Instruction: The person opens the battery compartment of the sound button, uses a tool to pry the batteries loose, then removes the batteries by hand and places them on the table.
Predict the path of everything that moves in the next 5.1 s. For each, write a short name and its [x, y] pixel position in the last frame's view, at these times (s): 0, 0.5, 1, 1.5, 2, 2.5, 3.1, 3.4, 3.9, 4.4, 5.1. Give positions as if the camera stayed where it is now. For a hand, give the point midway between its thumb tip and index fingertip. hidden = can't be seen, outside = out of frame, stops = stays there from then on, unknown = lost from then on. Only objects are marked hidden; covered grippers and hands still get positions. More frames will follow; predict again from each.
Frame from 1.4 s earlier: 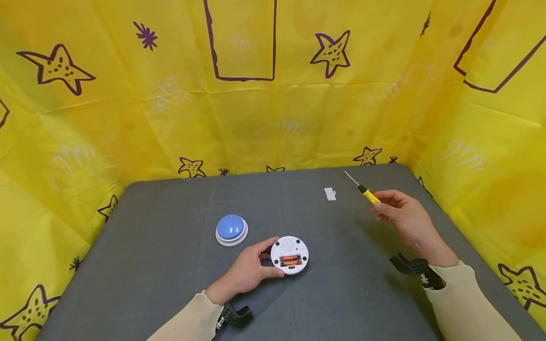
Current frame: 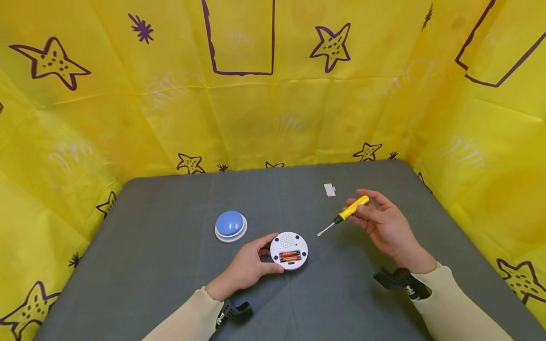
yellow-handled screwdriver: [346, 214] [326, 228] [324, 229] [323, 232] [323, 232] [324, 232] [323, 232] [322, 232] [314, 232] [317, 232] [324, 233]
right hand: [355, 200] [333, 215] [328, 219] [327, 223] [327, 224] [331, 222] [331, 222] [325, 223] [313, 226] [319, 226] [332, 223]

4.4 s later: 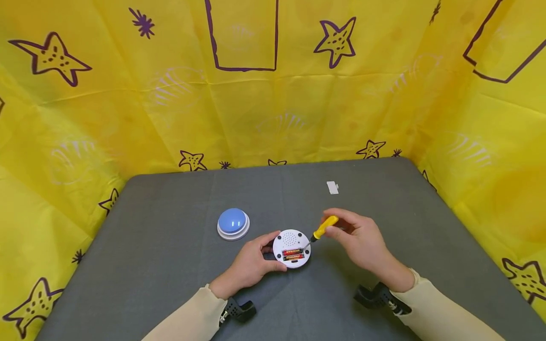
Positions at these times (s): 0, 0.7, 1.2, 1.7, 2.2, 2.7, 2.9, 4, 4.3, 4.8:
right hand: [322, 224] [335, 221] [336, 222] [337, 222] [339, 221] [340, 220] [343, 217] [334, 225] [332, 228] [326, 232]

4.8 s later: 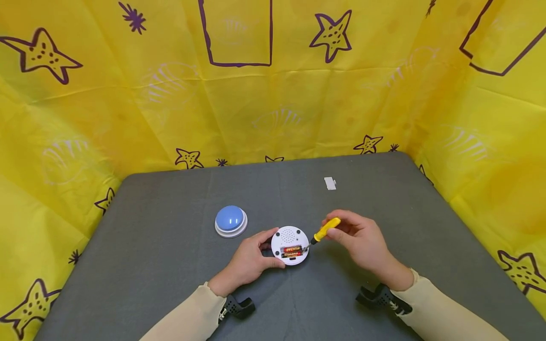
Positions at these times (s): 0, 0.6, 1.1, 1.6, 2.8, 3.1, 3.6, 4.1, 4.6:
yellow-handled screwdriver: [322, 233] [321, 237] [328, 235] [325, 239] [331, 236] [333, 234] [337, 230] [379, 203] [403, 203]
right hand: [324, 229] [321, 235] [332, 230] [333, 237] [342, 230] [344, 228] [349, 226] [384, 210] [400, 208]

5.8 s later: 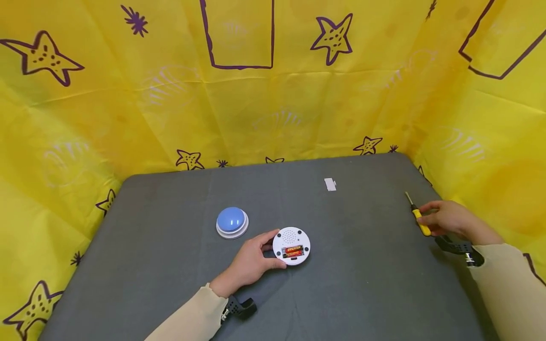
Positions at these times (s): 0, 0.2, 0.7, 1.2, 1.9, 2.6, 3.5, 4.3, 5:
red battery: [293, 249] [293, 249] [293, 249] [293, 249] [293, 249] [293, 249] [294, 250] [297, 250] [314, 233]
right hand: [418, 219] [420, 218] [425, 176] [380, 186] [314, 244] [299, 250] [297, 252] [299, 250] [314, 229]

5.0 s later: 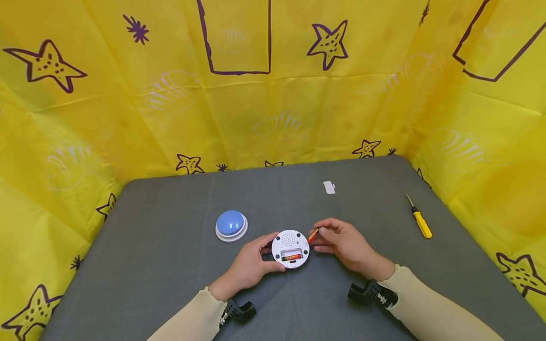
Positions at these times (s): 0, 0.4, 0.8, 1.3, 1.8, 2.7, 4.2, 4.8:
red battery: [313, 235] [330, 224] [352, 208] [368, 191] [369, 190] [365, 189] hidden [364, 190]
right hand: [313, 231] [330, 217] [352, 201] [367, 187] [368, 185] [364, 186] [373, 174] [320, 221]

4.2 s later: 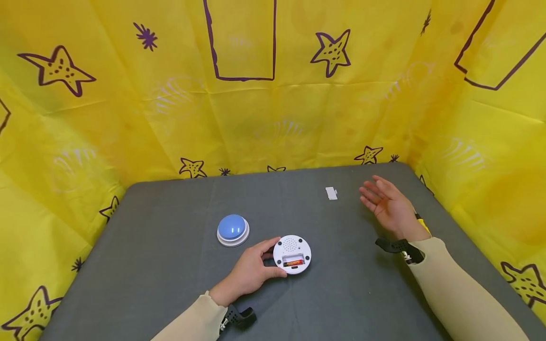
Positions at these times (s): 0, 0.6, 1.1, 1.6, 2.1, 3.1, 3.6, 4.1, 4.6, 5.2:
red battery: [293, 263] [293, 263] [293, 263] [293, 263] [293, 263] [294, 263] [294, 263] [296, 262] [304, 248] [338, 210]
right hand: [375, 180] [322, 225] [306, 247] [299, 256] [295, 261] [294, 267] [294, 267] [295, 266] [303, 249] [341, 209]

